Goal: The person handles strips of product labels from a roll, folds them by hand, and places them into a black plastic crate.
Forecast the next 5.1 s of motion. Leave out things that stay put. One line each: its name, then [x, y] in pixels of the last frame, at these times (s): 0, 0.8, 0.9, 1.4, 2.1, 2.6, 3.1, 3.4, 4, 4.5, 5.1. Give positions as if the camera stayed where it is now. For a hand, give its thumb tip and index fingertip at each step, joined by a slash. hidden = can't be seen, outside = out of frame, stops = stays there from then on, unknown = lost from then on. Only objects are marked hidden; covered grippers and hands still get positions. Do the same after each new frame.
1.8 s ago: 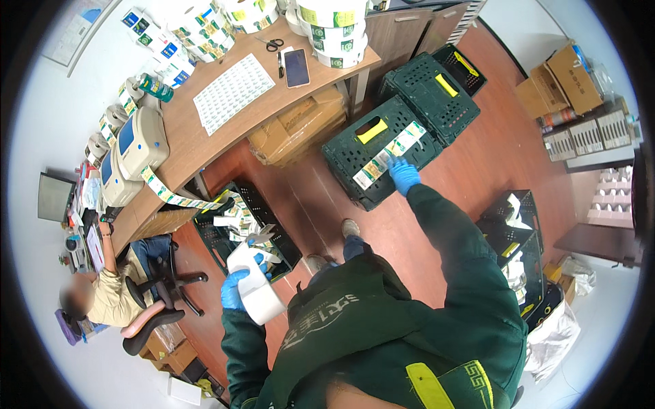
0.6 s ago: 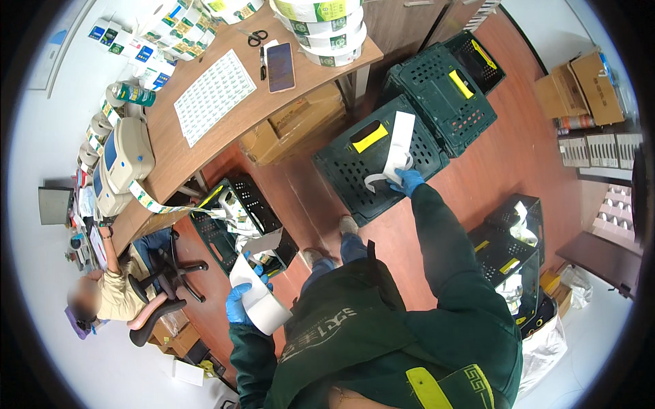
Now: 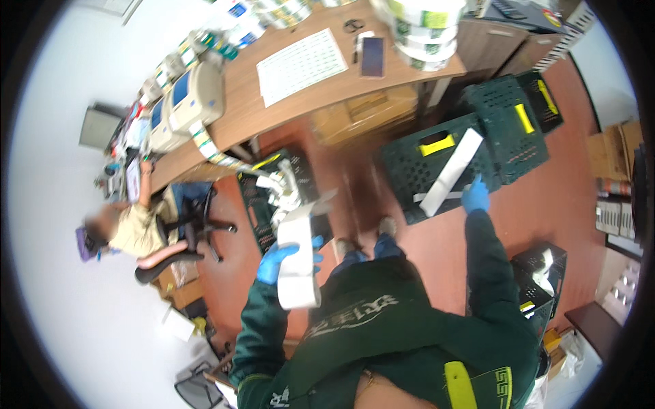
long white-backed label strip: [297, 261] [299, 238] [301, 216] [292, 114] [250, 79] [168, 74] [165, 75] [181, 60] [223, 18] [286, 90] [281, 84]
left hand: [295, 247]/[307, 231] [286, 286]/[298, 274] [283, 275]/[293, 266] [252, 165]/[256, 156] [204, 108]/[210, 101] [141, 60]/[146, 55] [119, 54]/[130, 47] [122, 36]/[137, 29] outside [268, 93]/[275, 91] [263, 85]/[272, 87]
right hand: [462, 189]/[475, 178] [317, 164]/[305, 159] [320, 147]/[311, 143] [337, 60]/[339, 58] [299, 30]/[299, 36] [222, 64]/[228, 44] [216, 63]/[219, 58] [233, 72]/[231, 72] [254, 80]/[252, 81] [307, 73]/[305, 74] [318, 68]/[325, 61]

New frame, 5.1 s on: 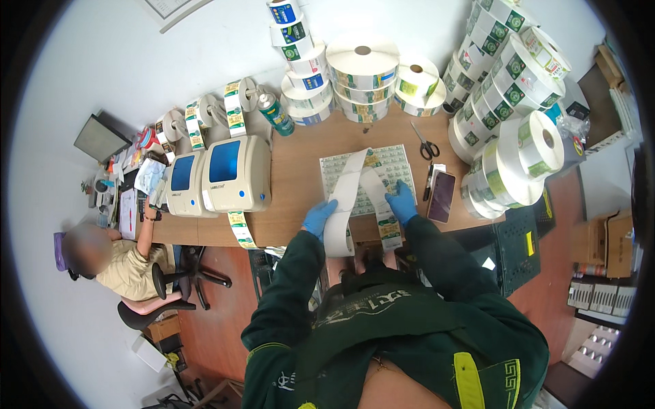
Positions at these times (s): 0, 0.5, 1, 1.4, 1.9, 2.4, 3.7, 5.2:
long white-backed label strip: [348, 199] [358, 222] [336, 228] [309, 225] [292, 241] [321, 232] [356, 193] [339, 190]
black pen: [428, 182] [428, 182] [428, 182] [428, 182] [428, 182] [428, 182] [430, 167] [397, 182]
left hand: [334, 202]/[339, 201] [329, 212]/[351, 218] [329, 202]/[337, 193] [288, 223]/[298, 214] [283, 260]/[294, 233] [314, 211]/[311, 183] [337, 195]/[342, 184] [370, 198]/[372, 182]
right hand: [387, 190]/[393, 181] [364, 208]/[358, 206] [356, 270]/[358, 261] [334, 209]/[333, 183] [348, 183]/[344, 178] [325, 246]/[317, 235] [430, 175]/[433, 169] [379, 176]/[383, 180]

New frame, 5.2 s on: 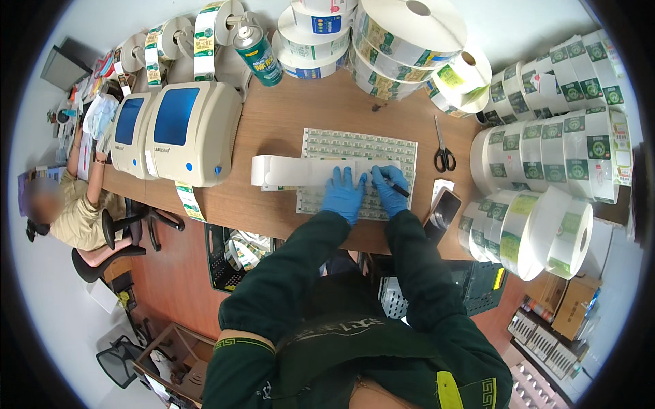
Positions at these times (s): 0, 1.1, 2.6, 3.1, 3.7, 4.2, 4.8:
long white-backed label strip: [319, 172] [319, 171] [313, 175] [313, 183] [284, 288] [273, 346] [275, 349]
black pen: [395, 186] [411, 183] [428, 166] stops
left hand: [355, 194]/[363, 173] [354, 194]/[361, 173] [284, 196]/[286, 151] [284, 202]/[281, 159] [293, 270]/[253, 217] [260, 334]/[228, 315] [266, 348]/[244, 331]
right hand: [375, 170]/[377, 175] [390, 168]/[388, 177] [379, 180]/[382, 158] [381, 182]/[374, 159] [292, 326]/[274, 295] [317, 373]/[301, 342] [305, 363]/[295, 340]

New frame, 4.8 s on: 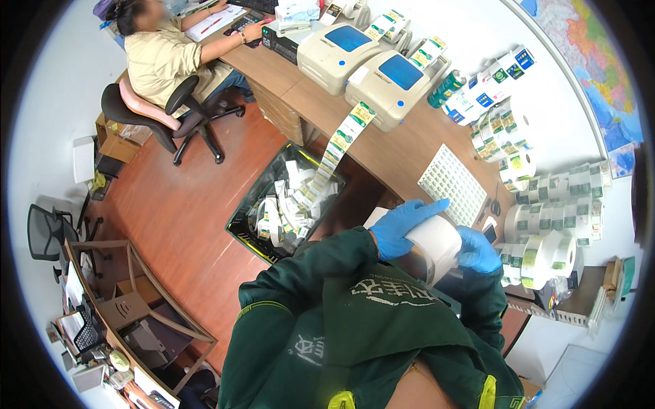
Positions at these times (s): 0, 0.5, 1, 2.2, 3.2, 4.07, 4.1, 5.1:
long white-backed label strip: [432, 243] [430, 233] [435, 220] [403, 193] [350, 320] hidden hidden [204, 366]
left hand: [425, 242]/[445, 203] [432, 233]/[448, 198] [441, 225]/[453, 190] [410, 194]/[418, 178] [359, 342]/[374, 314] outside outside outside
right hand: [454, 260]/[446, 241] [441, 247]/[435, 233] [441, 237]/[437, 222] [414, 214]/[413, 204] [362, 335]/[358, 312] [205, 359]/[197, 346] [203, 360]/[195, 347] [209, 378]/[208, 363]

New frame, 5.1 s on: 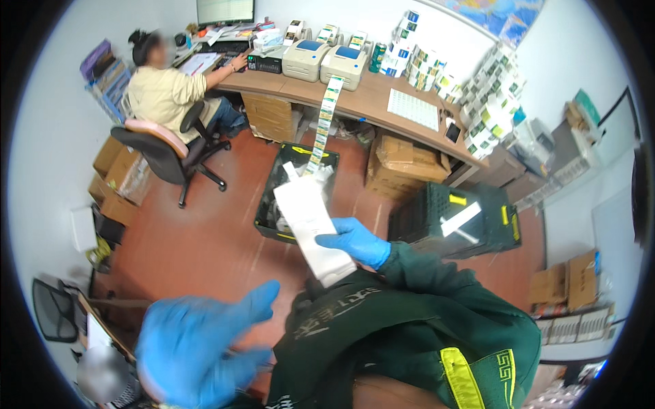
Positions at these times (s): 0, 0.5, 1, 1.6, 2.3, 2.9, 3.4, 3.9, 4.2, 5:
long white-backed label strip: [312, 229] [307, 202] [311, 158] [336, 145] [324, 150] [326, 142] [318, 139] [327, 138] [331, 136] [344, 145]
left hand: [271, 324]/[276, 284] [313, 196]/[316, 173] [312, 138]/[308, 123] [328, 128]/[335, 123] [288, 124]/[319, 119] [310, 128]/[324, 125] [308, 118]/[326, 116] [305, 117]/[333, 122] [334, 131]/[339, 123] [348, 142]/[358, 142]
right hand: [323, 238]/[314, 231] [319, 213]/[308, 212] [339, 178]/[329, 179] [363, 167]/[350, 157] [355, 165]/[342, 157] [352, 161]/[343, 154] [347, 176]/[334, 164] [339, 161]/[330, 147] [341, 160]/[333, 148] [353, 126]/[345, 127]

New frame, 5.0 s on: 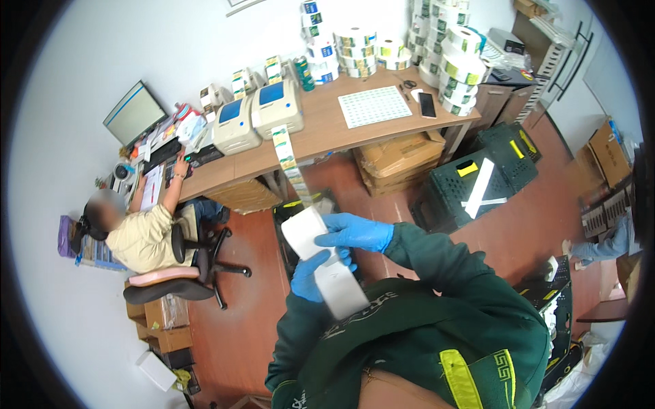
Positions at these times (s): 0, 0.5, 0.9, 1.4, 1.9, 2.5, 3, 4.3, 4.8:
long white-backed label strip: [324, 262] [337, 250] [322, 267] [325, 262] [331, 261] [325, 273] [320, 273] hidden hidden
left hand: [326, 257]/[336, 239] [340, 263]/[349, 246] [322, 271]/[332, 251] [320, 268]/[313, 257] [324, 262]/[315, 251] [340, 276]/[340, 248] [330, 279]/[336, 251] [426, 281]/[429, 275] [428, 283]/[431, 277]
right hand: [319, 240]/[312, 235] [329, 217]/[321, 202] [349, 233]/[314, 223] [335, 249]/[326, 243] [341, 256]/[331, 251] [338, 281]/[325, 273] [339, 284]/[325, 271] [343, 276]/[341, 277] [345, 286]/[343, 287]

